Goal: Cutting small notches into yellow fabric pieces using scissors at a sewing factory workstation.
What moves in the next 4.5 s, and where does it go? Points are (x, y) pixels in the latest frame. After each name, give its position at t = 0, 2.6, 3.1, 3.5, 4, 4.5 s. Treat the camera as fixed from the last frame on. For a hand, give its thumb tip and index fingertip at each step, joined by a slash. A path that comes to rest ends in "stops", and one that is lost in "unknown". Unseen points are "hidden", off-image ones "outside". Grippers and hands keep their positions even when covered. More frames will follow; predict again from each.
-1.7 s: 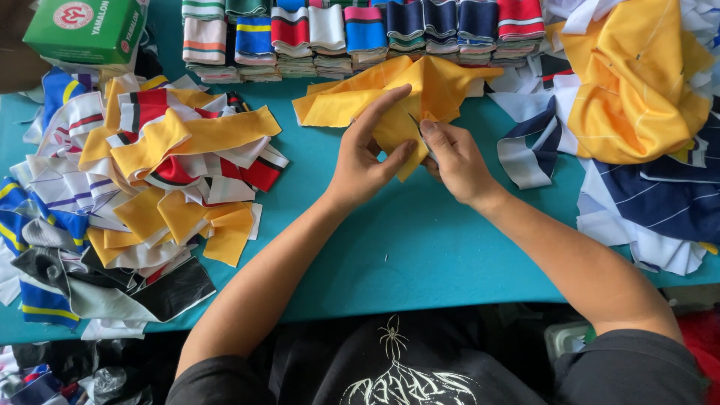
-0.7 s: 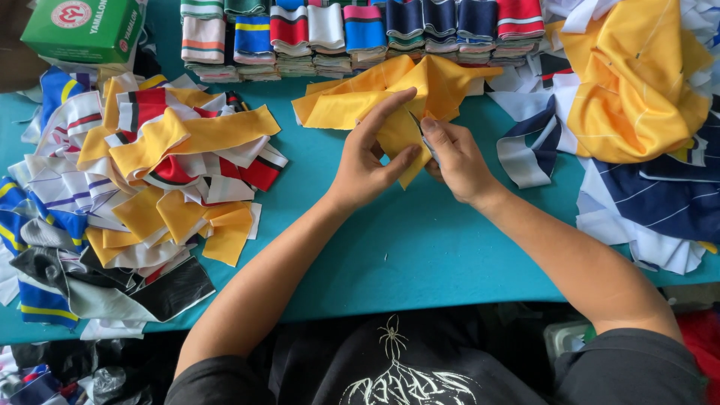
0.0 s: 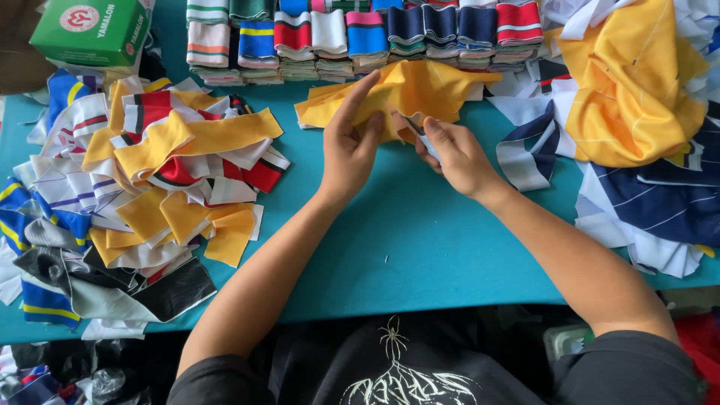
thread snips with white wrapped handle: (422, 135) (423, 141) (427, 144) (426, 143) (442, 124) (430, 128)
left hand: (377, 113)/(377, 76) (415, 145)/(398, 76) (414, 147)/(398, 75) (415, 147)/(400, 77) (388, 127)/(374, 77) (375, 116)/(385, 108)
right hand: (426, 119)/(421, 154) (425, 122)/(436, 164) (425, 118)/(439, 160) (426, 116)/(437, 157) (424, 132)/(437, 101) (432, 127)/(429, 123)

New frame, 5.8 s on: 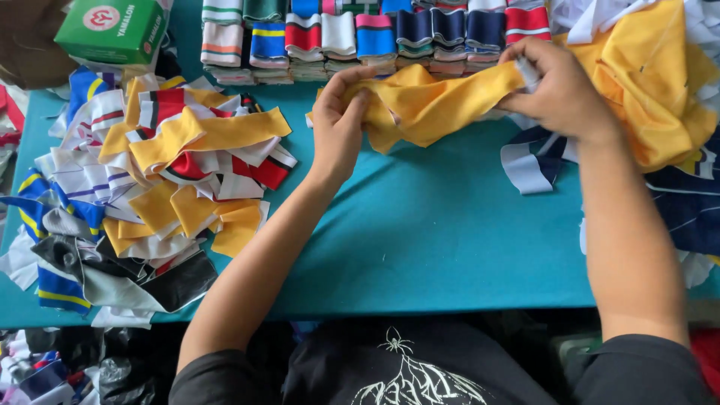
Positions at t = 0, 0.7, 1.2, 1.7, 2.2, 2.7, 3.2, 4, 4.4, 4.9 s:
yellow fabric piece with white backing: (421, 104) (444, 110) (439, 102) stops
thread snips with white wrapped handle: (524, 74) (582, 34) (444, 140) (438, 141) (439, 142) stops
left hand: (362, 93)/(374, 74) (395, 107)/(408, 83) (403, 119)/(406, 78) (418, 123)/(414, 79) (422, 124)/(417, 81) (424, 125)/(417, 80) (428, 129)/(422, 82) stops
right hand: (492, 103)/(498, 69) (567, 71)/(593, 24) (443, 120)/(439, 142) (442, 124)/(433, 158) (440, 127)/(442, 150) (440, 125)/(442, 153) (442, 124)/(446, 150) (443, 122)/(444, 148) (445, 124)/(447, 148) (443, 125)/(455, 149)

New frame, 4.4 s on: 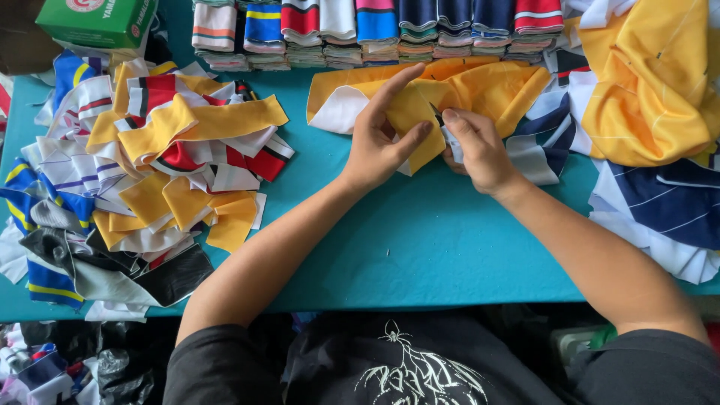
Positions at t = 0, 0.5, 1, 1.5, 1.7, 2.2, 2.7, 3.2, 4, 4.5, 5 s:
yellow fabric piece with white backing: (439, 92) (439, 93) (442, 92) (441, 92) (442, 93) (442, 92) (446, 93) (448, 94) (430, 100) (425, 95) (433, 22)
thread snips with white wrapped handle: (448, 135) (445, 133) (447, 133) (450, 135) (451, 135) (452, 136) (454, 138) (455, 139) (486, 105) (509, 92) (676, 5)
left hand: (431, 121)/(419, 69) (431, 122)/(420, 68) (437, 131)/(427, 72) (439, 135)/(431, 74) (442, 139)/(435, 76) (442, 142)/(436, 76) (444, 148)/(440, 79) (446, 153)/(444, 80) (437, 139)/(424, 64) (347, 46)/(362, 27) outside
right hand: (446, 114)/(447, 139) (443, 115)/(456, 141) (446, 112)/(447, 138) (447, 111)/(445, 135) (448, 110)/(449, 135) (449, 109)/(448, 136) (449, 108)/(448, 136) (452, 106)/(438, 127) (451, 119)/(474, 105) (479, 113)/(487, 89) outside

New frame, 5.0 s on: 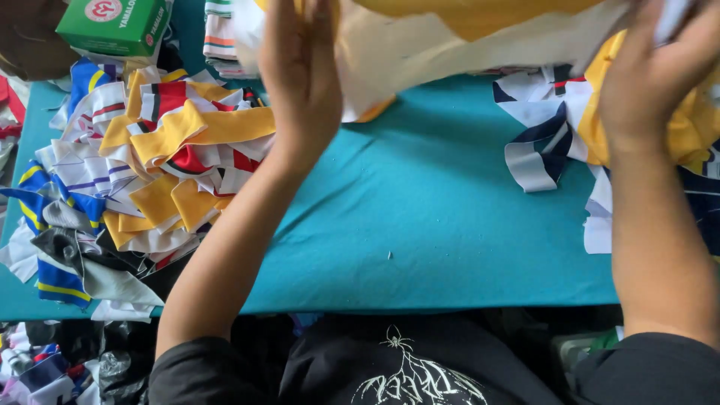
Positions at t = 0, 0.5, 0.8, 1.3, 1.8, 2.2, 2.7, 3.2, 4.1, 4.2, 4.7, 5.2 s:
yellow fabric piece with white backing: (439, 34) (413, 109) (416, 105) (418, 106) (410, 104) (406, 99) (415, 98) stops
thread snips with white wrapped handle: (671, 20) (488, 101) (459, 153) (466, 121) (453, 117) (459, 123) (426, 143) stops
left hand: (319, 10)/outside (391, 103)/(401, 91) (396, 114)/(405, 105) (393, 112)/(406, 104) (372, 112)/(371, 60) (377, 107)/(375, 69) (399, 123)/(393, 74) (407, 127)/(398, 77) (414, 135)/(401, 74) (415, 136)/(402, 72) (396, 115)/(391, 77) (406, 129)/(393, 76)
right hand: (642, 3)/(647, 0) (513, 53)/(453, 105) (540, 105)/(443, 185) (468, 120)/(461, 158) (446, 125)/(449, 104) (451, 95)/(441, 94) (421, 122)/(419, 146) (422, 120)/(422, 144) (422, 111)/(426, 140) (422, 109)/(426, 140) (421, 115)/(421, 142) (423, 111)/(425, 153)

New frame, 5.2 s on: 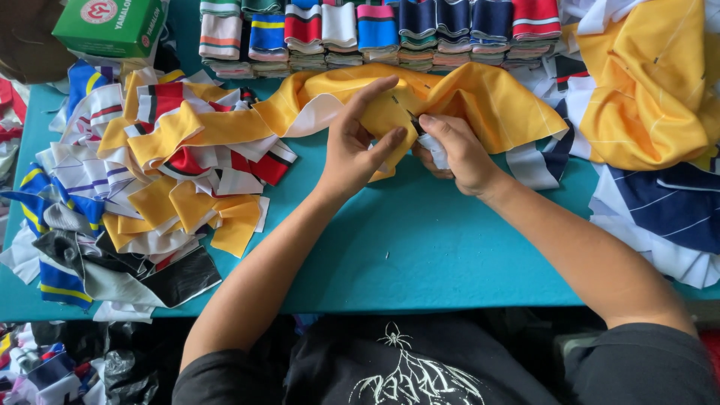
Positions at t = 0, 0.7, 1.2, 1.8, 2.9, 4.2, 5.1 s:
left hand: (404, 130)/(388, 76) (409, 133)/(396, 81) (410, 139)/(394, 74) (418, 147)/(404, 80) (415, 141)/(396, 79) (425, 153)/(404, 80) (421, 160)/(402, 80)
right hand: (421, 111)/(423, 154) (421, 117)/(423, 148) (421, 111)/(425, 150) (423, 109)/(427, 146) (422, 107)/(424, 150) (426, 104)/(428, 140) (427, 102)/(431, 144)

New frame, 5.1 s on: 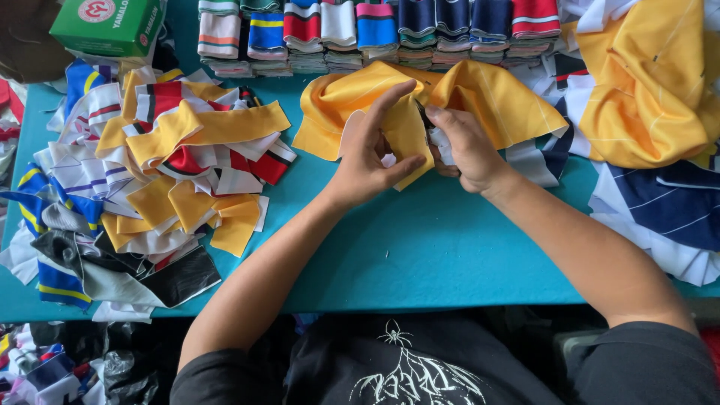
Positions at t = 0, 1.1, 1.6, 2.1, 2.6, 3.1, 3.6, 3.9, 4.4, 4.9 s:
yellow fabric piece with white backing: (430, 97) (433, 95) (417, 99) (462, 72) (438, 117) (448, 101) (449, 94) stops
thread snips with white wrapped handle: (436, 136) (437, 136) (477, 118) (662, 17) (497, 100) (537, 59) (429, 142) stops
left hand: (423, 158)/(403, 78) (425, 160)/(408, 80) (411, 142)/(391, 74) (349, 67)/(352, 26) (372, 128)/(390, 109) (389, 97)/(394, 55) (394, 114)/(388, 62) (400, 125)/(391, 70) (404, 127)/(395, 72) (408, 134)/(399, 73)
right hand: (428, 101)/(432, 142) (426, 105)/(425, 139) (447, 145)/(460, 122) (638, 19)/(642, 0) (495, 101)/(498, 78) (510, 66)/(511, 48) (421, 118)/(412, 135) (424, 114)/(420, 139) stops

